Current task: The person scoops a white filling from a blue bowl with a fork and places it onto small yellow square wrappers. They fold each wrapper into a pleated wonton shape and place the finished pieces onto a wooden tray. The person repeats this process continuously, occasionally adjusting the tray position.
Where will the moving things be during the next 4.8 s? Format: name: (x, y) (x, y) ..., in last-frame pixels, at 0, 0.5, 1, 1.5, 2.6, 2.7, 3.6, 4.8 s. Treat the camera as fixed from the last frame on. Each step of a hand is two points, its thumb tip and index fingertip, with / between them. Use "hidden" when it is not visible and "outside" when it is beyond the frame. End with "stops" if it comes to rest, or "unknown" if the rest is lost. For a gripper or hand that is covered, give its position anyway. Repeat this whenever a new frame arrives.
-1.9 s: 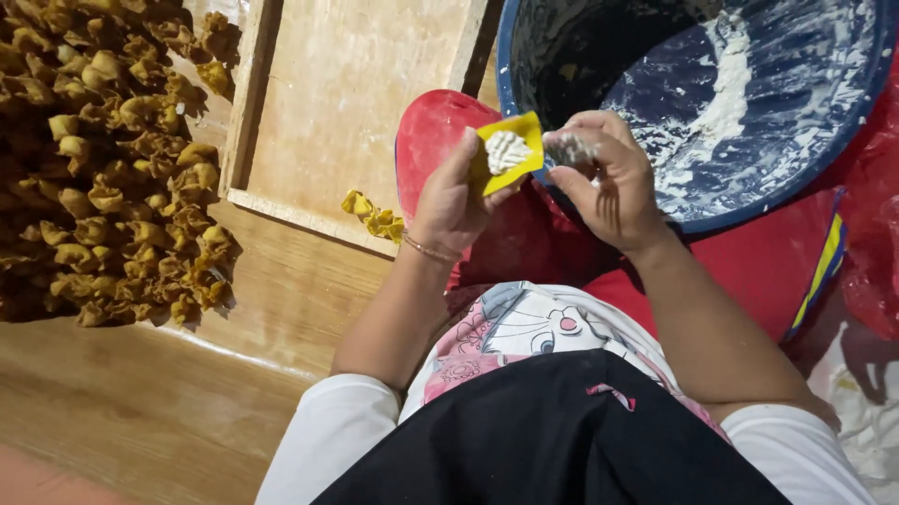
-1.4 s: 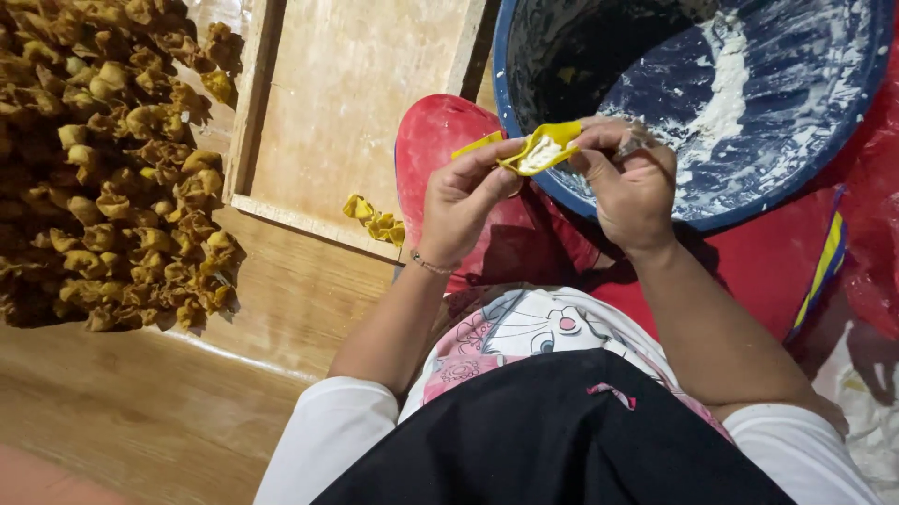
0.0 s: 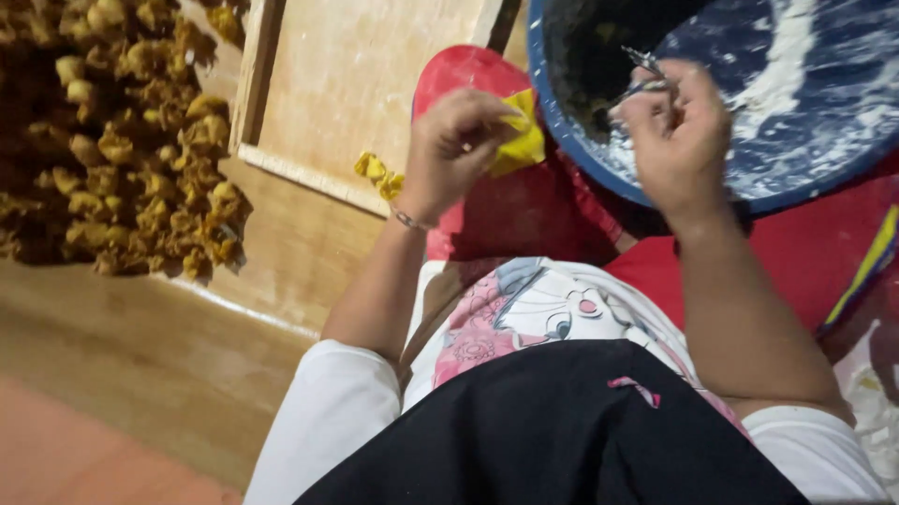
metal fork: (655, 79) (606, 86) (605, 83) (604, 84) (605, 87) (605, 87) (605, 89) (695, 30)
yellow wonton wrapper: hidden (563, 101) (340, 143) (372, 160) (347, 155) (352, 158) (371, 173) (357, 171)
yellow wonton wrapper: (517, 135) (514, 133) (511, 131) (511, 131) (511, 131) (511, 131) (511, 131) outside
left hand: (507, 129)/(515, 120) (560, 104)/(563, 93) (339, 139)/(341, 146) (358, 164)/(376, 148) (357, 174)/(365, 166) (339, 166)/(343, 160) (347, 180)/(359, 181) outside
right hand: (637, 97)/(649, 71) (605, 109)/(590, 111) (603, 105)/(585, 109) (605, 104)/(585, 110) (599, 106)/(584, 112) (600, 107)/(585, 112) (599, 109)/(587, 116) (694, 64)/(699, 43)

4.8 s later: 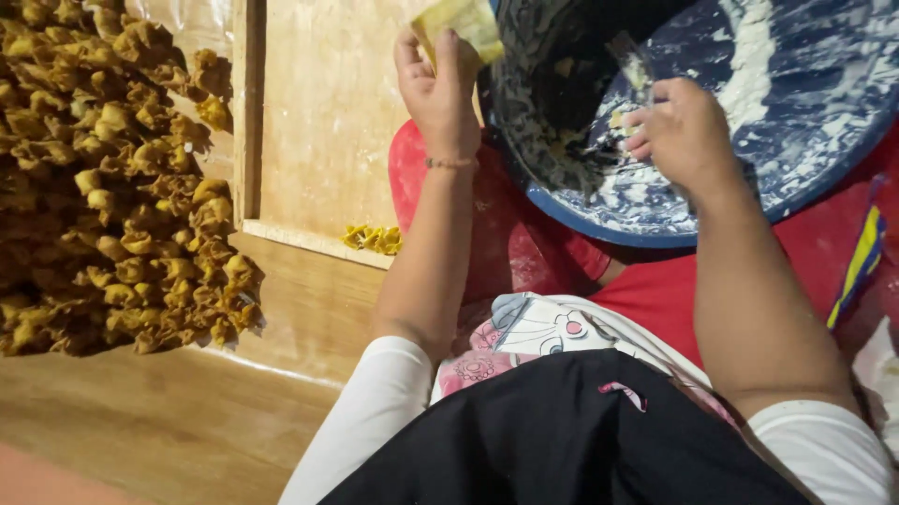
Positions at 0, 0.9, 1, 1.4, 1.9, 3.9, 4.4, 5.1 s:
metal fork: (639, 81) (750, 53) (748, 54) (672, 80) (592, 62) hidden hidden hidden
yellow wonton wrapper: (459, 31) (466, 41) (465, 40) (459, 37) (548, 49) (484, 23) (480, 31) (480, 33)
left hand: (447, 35)/(435, 39) (454, 38)/(458, 30) (454, 37)/(457, 29) (451, 38)/(451, 30) (512, 37)/(545, 36) (451, 38)/(474, 20) (448, 47)/(470, 34) (450, 48)/(472, 27)
right hand: (642, 115)/(647, 89) (710, 130)/(777, 70) (690, 134)/(773, 79) (666, 99)/(679, 74) (611, 101)/(607, 80) unknown

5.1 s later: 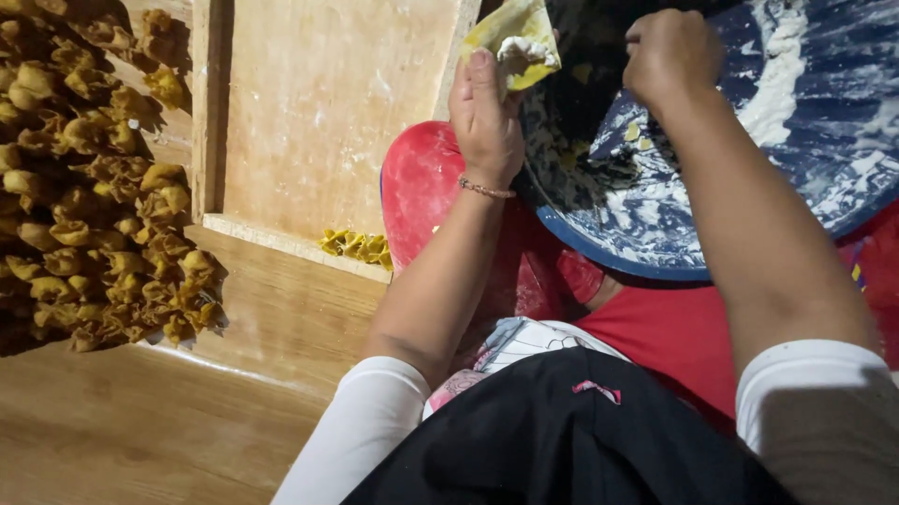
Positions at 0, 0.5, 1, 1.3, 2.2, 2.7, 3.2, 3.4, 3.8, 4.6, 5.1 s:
metal fork: hidden (621, 152) hidden hidden (668, 180) (700, 180) (763, 185) (737, 197) (730, 183) (710, 175) (709, 164)
yellow wonton wrapper: (513, 45) (521, 51) (531, 62) (534, 62) (589, 178) (620, 177) (660, 195) (653, 210) (645, 217) (640, 234) (625, 212)
left hand: (480, 62)/(505, 38) (486, 62)/(512, 47) (495, 66)/(523, 69) (497, 63)/(525, 54) (570, 124)/(570, 143) (582, 137)/(602, 143) (617, 202)/(634, 175) (618, 197)/(643, 193) (639, 206)/(635, 201) (641, 244)/(660, 227) (615, 211)/(615, 201)
right hand: (634, 52)/(629, 42) (656, 167)/(633, 154) (610, 174)/(615, 178) (613, 186)/(603, 182) (688, 173)/(678, 174) (651, 187)/(657, 177) (686, 186)/(687, 190) (664, 193)/(670, 194) (649, 190)/(669, 182) (637, 191)/(669, 158) (662, 181)/(668, 161)

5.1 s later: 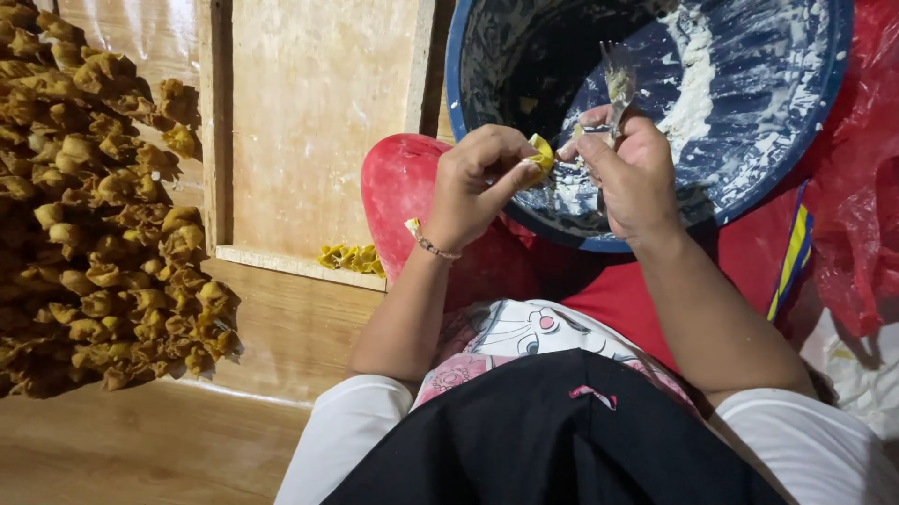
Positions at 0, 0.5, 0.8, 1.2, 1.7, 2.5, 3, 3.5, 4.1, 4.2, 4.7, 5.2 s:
metal fork: (615, 115) (595, 108) (567, 119) (547, 126) (547, 128) (599, 138) (582, 134) (586, 148) (595, 144) (595, 146) (601, 140) (600, 134)
yellow wonton wrapper: (538, 156) (497, 140) (335, 169) (299, 244) (316, 251) stops
red plastic bag: (857, 210) (857, 210) (857, 210) (857, 210) (857, 210) (857, 210) outside outside (878, 196) (877, 200) (886, 208) outside
left hand: (538, 163)/(536, 153) (492, 140)/(488, 133) (336, 171)/(329, 166) (295, 246)/(296, 254) (310, 264)/(319, 251) (581, 206)/(574, 205) (572, 188)/(567, 188) (568, 195)/(567, 193) (575, 191)/(574, 191) (575, 192)/(570, 192) (575, 187)/(566, 192) (579, 185)/(578, 186)
right hand: (579, 136)/(583, 120) (566, 141)/(569, 123) (550, 155)/(551, 138) (535, 160)/(530, 148) (540, 162)/(535, 152) (595, 146)/(585, 145) (827, 115)/(829, 87) (813, 150)/(789, 166) outside/(873, 175) outside/(877, 182) outside/(891, 187) outside

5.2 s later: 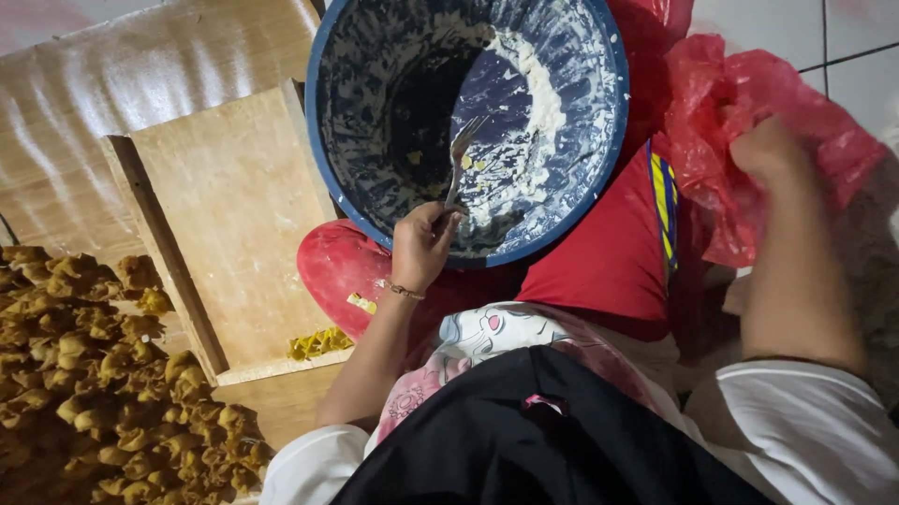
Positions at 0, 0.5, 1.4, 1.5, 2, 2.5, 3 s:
metal fork: (457, 166) (452, 164) (251, 209) (236, 228) (378, 208) (406, 204) (354, 258)
red plastic bag: (759, 137) (755, 147) (665, 207) stops
bunch of yellow wrappers: hidden (769, 130) (387, 246) (358, 263) (343, 276) (366, 275) (354, 278)
left hand: (458, 213)/(461, 212) (458, 212)/(458, 213) (304, 239)/(313, 238) (287, 254)/(294, 246) (401, 270)/(399, 262) (362, 278)/(358, 273) (357, 285)/(359, 281)
right hand: (744, 130)/(748, 137) (785, 132)/(799, 118) (411, 249)/(400, 244) (389, 271)/(381, 273) (371, 249)/(370, 243) (406, 220)/(409, 228) (361, 287)/(362, 280)

